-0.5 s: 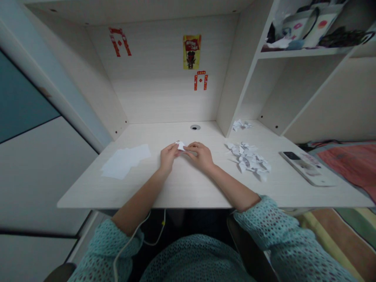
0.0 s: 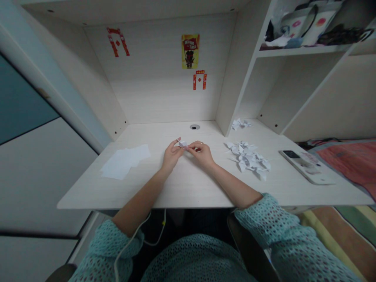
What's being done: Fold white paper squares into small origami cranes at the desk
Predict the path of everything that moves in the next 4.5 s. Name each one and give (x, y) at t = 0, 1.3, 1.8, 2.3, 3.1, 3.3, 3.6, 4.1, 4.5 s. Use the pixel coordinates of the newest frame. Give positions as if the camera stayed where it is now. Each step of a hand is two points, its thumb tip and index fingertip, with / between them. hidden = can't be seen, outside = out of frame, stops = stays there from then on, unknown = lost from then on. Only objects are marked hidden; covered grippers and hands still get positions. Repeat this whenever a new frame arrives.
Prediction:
partly folded white paper crane: (183, 145) (188, 151) (184, 148) (186, 148) (183, 146) (183, 147) (183, 147) (182, 146) (180, 144)
left hand: (187, 147)/(181, 139) (192, 154)/(191, 149) (188, 151)/(187, 146) (187, 151)/(186, 146) (186, 151)/(186, 144) (186, 151)/(187, 144) (186, 151)/(187, 145) (182, 146)/(184, 141) (180, 145)/(182, 141)
right hand: (186, 148)/(187, 149) (193, 150)/(187, 144) (191, 148)/(187, 145) (193, 144)/(194, 144) (188, 149)/(186, 143) (188, 149)/(186, 144) (189, 149)/(186, 145) (189, 149)/(185, 144) (186, 152)/(182, 148)

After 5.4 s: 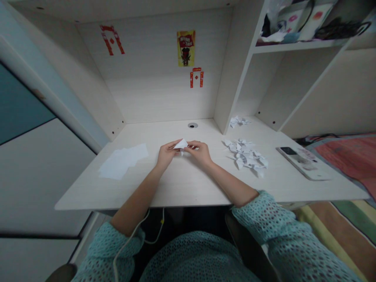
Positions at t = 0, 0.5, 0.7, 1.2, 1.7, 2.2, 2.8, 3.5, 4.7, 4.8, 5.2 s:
left hand: (180, 148)/(182, 141) (179, 147)/(183, 140) (182, 150)/(183, 137) (182, 148)/(184, 142) (183, 148)/(186, 145) (182, 147)/(181, 143) (180, 145)/(180, 144) (184, 149)/(184, 143) (185, 150)/(185, 148) (185, 150)/(184, 148) (185, 149)/(185, 145)
right hand: (184, 148)/(183, 145) (185, 146)/(184, 145) (186, 146)/(185, 145) (187, 146)/(186, 133) (185, 148)/(183, 140) (189, 143)/(189, 136) (185, 146)/(186, 138) stops

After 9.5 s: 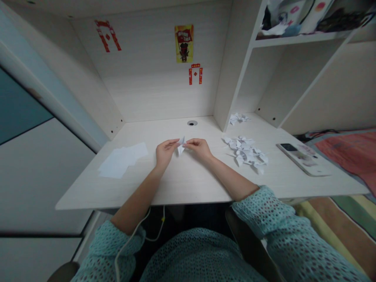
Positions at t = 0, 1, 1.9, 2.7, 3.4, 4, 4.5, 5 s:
left hand: (180, 144)/(179, 140) (184, 147)/(183, 147) (179, 142)/(179, 144) (183, 145)/(182, 146) (181, 143)/(181, 145) (175, 139)/(178, 141) (172, 139)/(176, 140) (172, 138)/(177, 140)
right hand: (184, 146)/(185, 145) (185, 144)/(182, 143) (182, 148)/(182, 152) (181, 146)/(182, 151) (180, 149)/(181, 152) (179, 150)/(180, 152) (179, 150)/(179, 153) (184, 143)/(184, 144)

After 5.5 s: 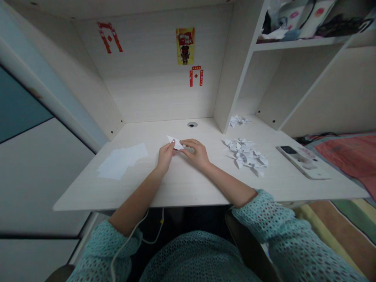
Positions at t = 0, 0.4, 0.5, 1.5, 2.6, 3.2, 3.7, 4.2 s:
left hand: (176, 141)/(180, 145) (180, 143)/(181, 145) (179, 143)/(180, 145) (179, 143)/(180, 143) (178, 143)/(179, 142) (179, 143)/(180, 137) stops
right hand: (181, 151)/(180, 142) (181, 149)/(181, 142) (182, 149)/(181, 142) (184, 147)/(184, 142) (184, 148)/(186, 150) (184, 146)/(185, 148) (186, 143)/(187, 149) (185, 147)/(186, 142)

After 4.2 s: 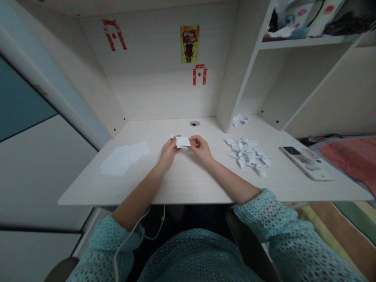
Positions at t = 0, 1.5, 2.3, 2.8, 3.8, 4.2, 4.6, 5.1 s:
left hand: (175, 138)/(179, 136) (189, 148)/(188, 139) (188, 147)/(181, 135) (183, 147)/(181, 134) (191, 151)/(185, 136) (187, 144)/(186, 136) (188, 146)/(183, 136) (185, 146)/(182, 137)

